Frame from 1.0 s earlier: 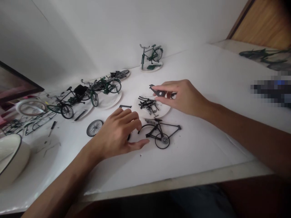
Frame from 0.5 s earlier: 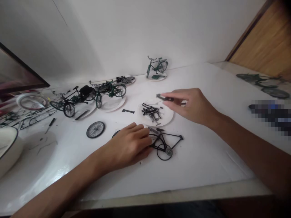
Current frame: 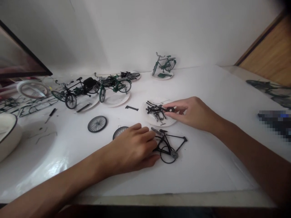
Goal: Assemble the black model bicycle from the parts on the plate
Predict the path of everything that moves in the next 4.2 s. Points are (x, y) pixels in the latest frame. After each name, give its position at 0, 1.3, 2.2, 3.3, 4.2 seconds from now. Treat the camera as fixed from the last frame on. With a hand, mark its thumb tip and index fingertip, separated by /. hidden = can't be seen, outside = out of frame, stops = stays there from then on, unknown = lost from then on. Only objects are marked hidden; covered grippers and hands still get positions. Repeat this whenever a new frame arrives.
black model bicycle frame: (165, 144) (154, 135) (159, 134) stops
black chain guard: (170, 110) (165, 134) (165, 138) (163, 137) (165, 140)
left hand: (159, 155)/(148, 153) (160, 144)/(155, 134) (156, 138)/(153, 138) (149, 130)/(136, 138) (152, 134)/(133, 146)
right hand: (166, 114)/(163, 107) (164, 143)/(154, 134) (165, 142)/(170, 140) (163, 142)/(165, 136) (165, 145)/(173, 143)

